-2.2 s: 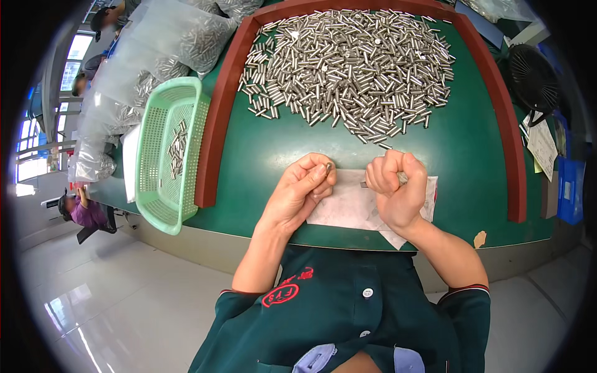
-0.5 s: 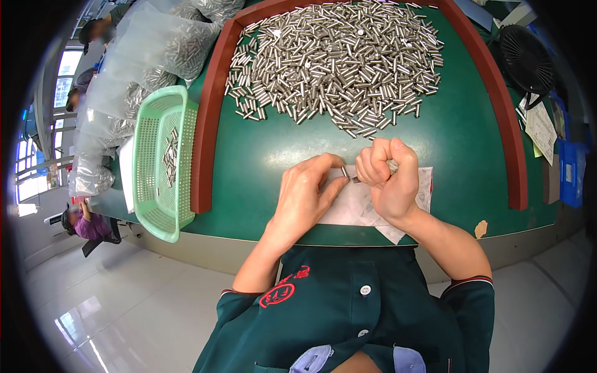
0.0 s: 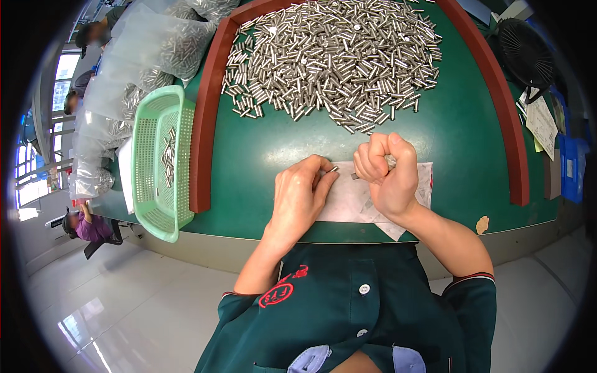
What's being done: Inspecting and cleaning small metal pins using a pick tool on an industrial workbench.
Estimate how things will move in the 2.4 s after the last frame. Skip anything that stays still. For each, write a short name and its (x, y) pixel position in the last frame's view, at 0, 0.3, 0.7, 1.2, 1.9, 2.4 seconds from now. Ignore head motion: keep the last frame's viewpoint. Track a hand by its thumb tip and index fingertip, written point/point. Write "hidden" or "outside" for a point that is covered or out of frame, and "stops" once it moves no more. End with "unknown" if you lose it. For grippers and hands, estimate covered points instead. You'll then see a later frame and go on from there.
small bunch of steel pins: (333, 170) (333, 173) (332, 175) (345, 179) (346, 180) (328, 180)
left hand: (330, 177)/(322, 171) (328, 177)/(324, 172) (329, 178)/(327, 177) (340, 185)/(334, 185) (339, 186)/(335, 184) (334, 184)/(333, 180)

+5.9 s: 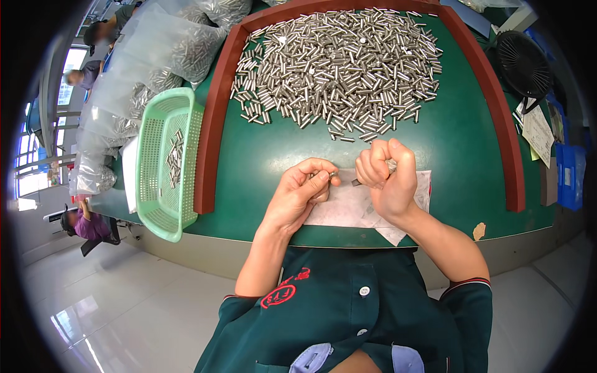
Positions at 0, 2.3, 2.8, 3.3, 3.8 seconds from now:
small bunch of steel pins: (327, 175) (325, 169) (337, 183) (341, 188) (341, 189)
left hand: (323, 172)/(332, 173) (318, 164)/(327, 166) (330, 185)/(323, 183) (335, 193)/(329, 191) (336, 192)/(332, 191)

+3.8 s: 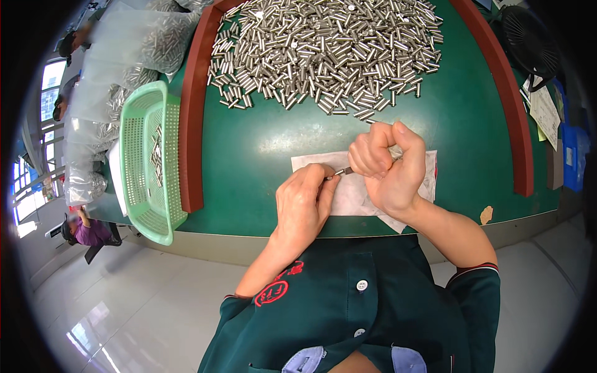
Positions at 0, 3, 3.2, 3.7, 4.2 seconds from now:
left hand: (332, 177)/(327, 177) (316, 116)/(321, 106) (316, 115)/(309, 114) (310, 115)/(300, 110) (306, 117)/(300, 117)
right hand: (394, 121)/(387, 165) (385, 117)/(384, 158) (383, 116)/(383, 157) unknown

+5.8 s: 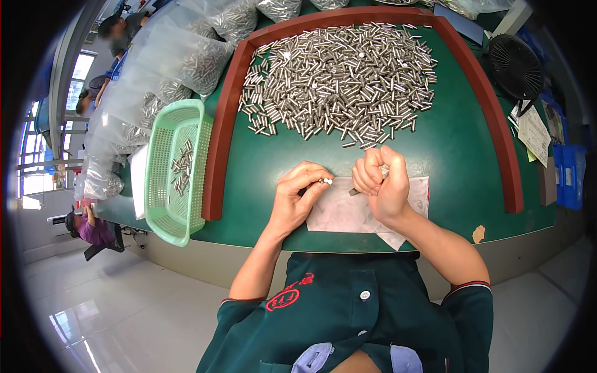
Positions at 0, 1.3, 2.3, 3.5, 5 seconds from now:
metal pick tool with wrapped handle: (369, 181) (370, 180) (370, 179) (385, 174) (378, 175)
small bunch of steel pins: (326, 181) (319, 177) hidden (351, 189) (355, 188)
left hand: (324, 185)/(327, 178) (310, 172)/(332, 176) (330, 152)/(330, 154) (348, 194)/(342, 191) (349, 193)/(341, 194)
right hand: (380, 147)/(379, 180) (384, 145)/(383, 179) (381, 145)/(381, 179) (400, 140)/(398, 175) (396, 141)/(388, 180)

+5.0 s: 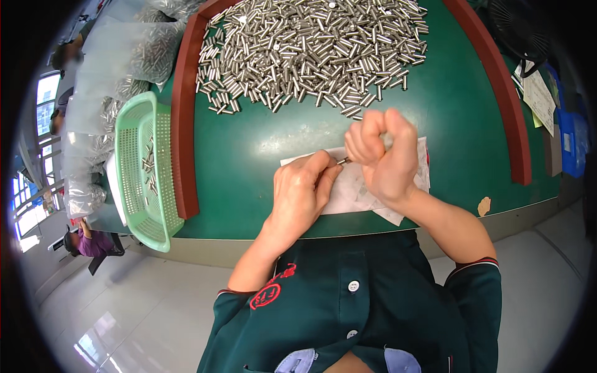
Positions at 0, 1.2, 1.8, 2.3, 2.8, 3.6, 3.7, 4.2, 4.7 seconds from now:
small bunch of steel pins: (340, 162) hidden (297, 133) (298, 131) (289, 144) (316, 113) (319, 109) (308, 126) (307, 127)
left hand: (333, 170)/(325, 171) (317, 111)/(306, 110) (294, 136)/(298, 135) (289, 126)/(306, 119) (284, 123)/(303, 114) (326, 109)/(310, 110) (320, 111)/(309, 111) (301, 126)/(308, 125) (300, 123)/(312, 125)
right hand: (387, 106)/(380, 154) (384, 102)/(385, 143) stops

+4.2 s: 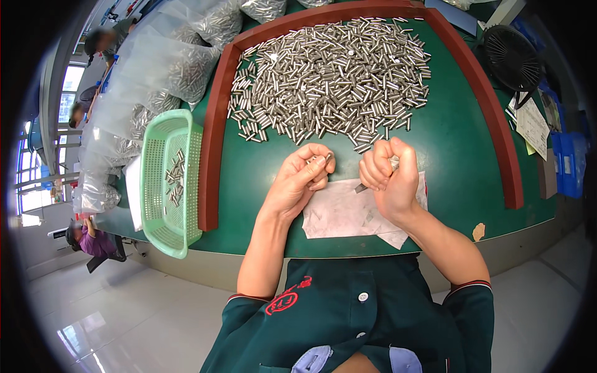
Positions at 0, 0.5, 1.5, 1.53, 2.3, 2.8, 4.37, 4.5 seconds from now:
metal pick tool with wrapped handle: (377, 175) (376, 176) (375, 178) (375, 178) (364, 182) (379, 180) hidden (376, 177)
small bunch of steel pins: (326, 159) (324, 159) (345, 191) (345, 191) (344, 190) (325, 194) (294, 171) (300, 167)
left hand: (319, 158)/(325, 158) (319, 155)/(329, 157) (338, 195)/(332, 195) (338, 195)/(332, 196) (340, 195)/(334, 196) (321, 194)/(325, 193) (308, 159)/(303, 160) (296, 160)/(303, 161)

